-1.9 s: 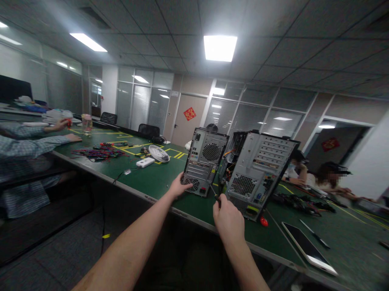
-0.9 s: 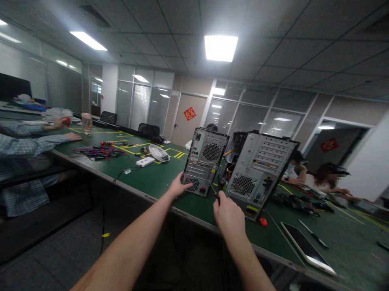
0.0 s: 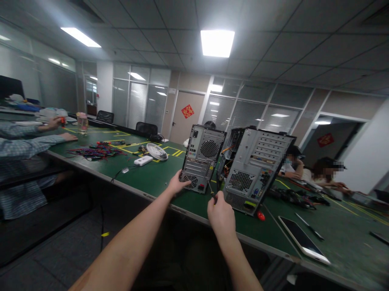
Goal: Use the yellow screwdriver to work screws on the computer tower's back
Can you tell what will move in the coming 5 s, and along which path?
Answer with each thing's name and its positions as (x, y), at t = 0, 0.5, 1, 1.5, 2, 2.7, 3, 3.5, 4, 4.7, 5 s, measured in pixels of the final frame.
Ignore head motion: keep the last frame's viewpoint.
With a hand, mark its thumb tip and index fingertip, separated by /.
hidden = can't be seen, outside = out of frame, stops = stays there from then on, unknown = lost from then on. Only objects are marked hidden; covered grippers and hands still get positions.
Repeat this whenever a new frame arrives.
yellow and black screwdriver: (213, 195) (214, 194) (215, 192) (214, 194) (216, 194) (207, 221) (199, 237) (195, 240) (201, 238) (208, 242) (209, 244)
left hand: (191, 182)/(184, 170) (191, 182)/(183, 170) (191, 182)/(184, 170) (191, 182)/(185, 171) (191, 182)/(184, 170) (170, 171)/(168, 169) (164, 184)/(165, 180) (165, 184)/(165, 184) (170, 182)/(168, 183) (182, 208)/(181, 205) (183, 208)/(183, 206)
right hand: (214, 200)/(214, 199) (215, 199)/(216, 196) (216, 197)/(216, 195) (215, 198)/(216, 197) (217, 197)/(216, 200) (208, 229)/(207, 228) (200, 250)/(200, 245) (198, 253)/(198, 247) (203, 251)/(203, 245) (214, 262)/(212, 250) (215, 264)/(211, 250)

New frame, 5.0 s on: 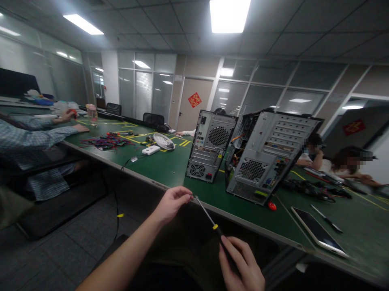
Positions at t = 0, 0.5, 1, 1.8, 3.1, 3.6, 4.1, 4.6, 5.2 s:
yellow and black screwdriver: (217, 230) (215, 230) (215, 232) (215, 231) (193, 205) (186, 195) stops
small metal screw: (194, 196) (193, 199) (193, 202) (192, 202) (191, 180) hidden hidden hidden hidden
left hand: (191, 196)/(191, 194) (191, 198)/(193, 196) (192, 201)/(194, 199) (192, 201)/(194, 200) (194, 176)/(188, 176) stops
right hand: (224, 248)/(219, 235) (226, 253)/(218, 239) (228, 256)/(219, 242) (227, 254)/(219, 241) (192, 219)/(188, 203) (183, 208)/(180, 194) stops

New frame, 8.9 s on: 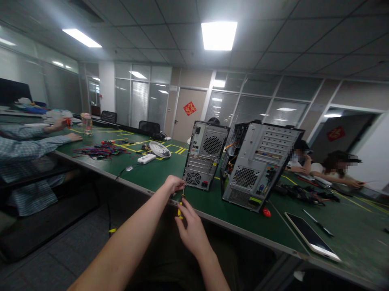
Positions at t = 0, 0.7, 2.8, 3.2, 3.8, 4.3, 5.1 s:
yellow and black screwdriver: (181, 204) (182, 203) (183, 202) (182, 202) (182, 201) (185, 202) (193, 202)
right hand: (178, 218)/(176, 203) (179, 216)/(177, 202) (181, 210)/(183, 204) (181, 214)/(178, 204) (182, 212)/(179, 205) (183, 212)/(181, 203) (194, 213)/(192, 204)

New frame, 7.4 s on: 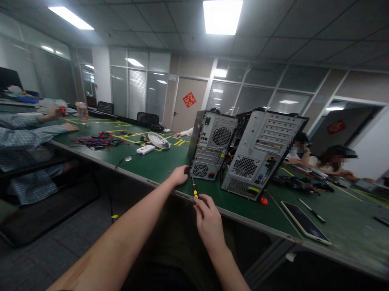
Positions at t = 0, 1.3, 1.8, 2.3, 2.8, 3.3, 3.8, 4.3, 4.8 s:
left hand: (186, 176)/(191, 168) (193, 178)/(191, 168) stops
right hand: (197, 204)/(191, 198) (197, 201)/(195, 195) (198, 203)/(192, 197) (198, 203)/(194, 198) (200, 201)/(197, 196) (203, 201)/(198, 194) (202, 200)/(198, 196) (199, 202)/(194, 197) (197, 201)/(195, 196)

